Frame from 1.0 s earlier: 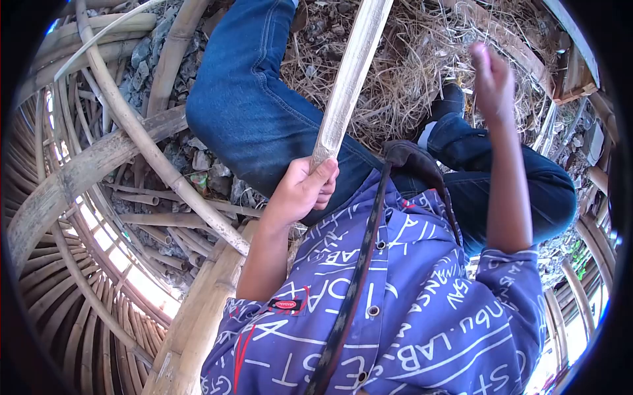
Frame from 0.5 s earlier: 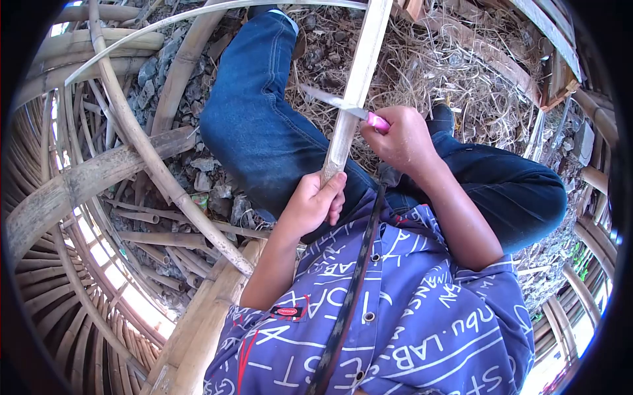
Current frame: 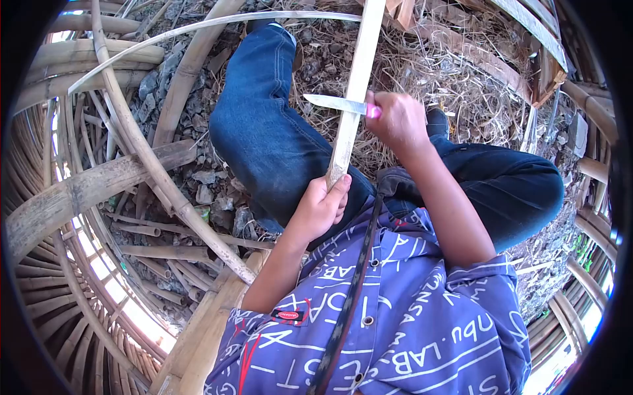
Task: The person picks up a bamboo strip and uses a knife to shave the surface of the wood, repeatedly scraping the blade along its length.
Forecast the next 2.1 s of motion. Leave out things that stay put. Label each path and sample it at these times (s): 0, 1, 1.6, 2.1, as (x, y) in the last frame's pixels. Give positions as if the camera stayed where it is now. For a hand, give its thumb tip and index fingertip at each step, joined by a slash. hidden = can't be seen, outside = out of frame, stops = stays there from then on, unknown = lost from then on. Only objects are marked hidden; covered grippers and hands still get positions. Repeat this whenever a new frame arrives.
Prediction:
flat pale bamboo strip: (357, 94) (363, 93) (362, 100) (377, 98)
knife with pink handle: (346, 105) (433, 36) (352, 150) (353, 140)
right hand: (366, 97)/(377, 109) (417, 35)/(426, 50) (372, 143)/(388, 154) (378, 145)/(387, 146)

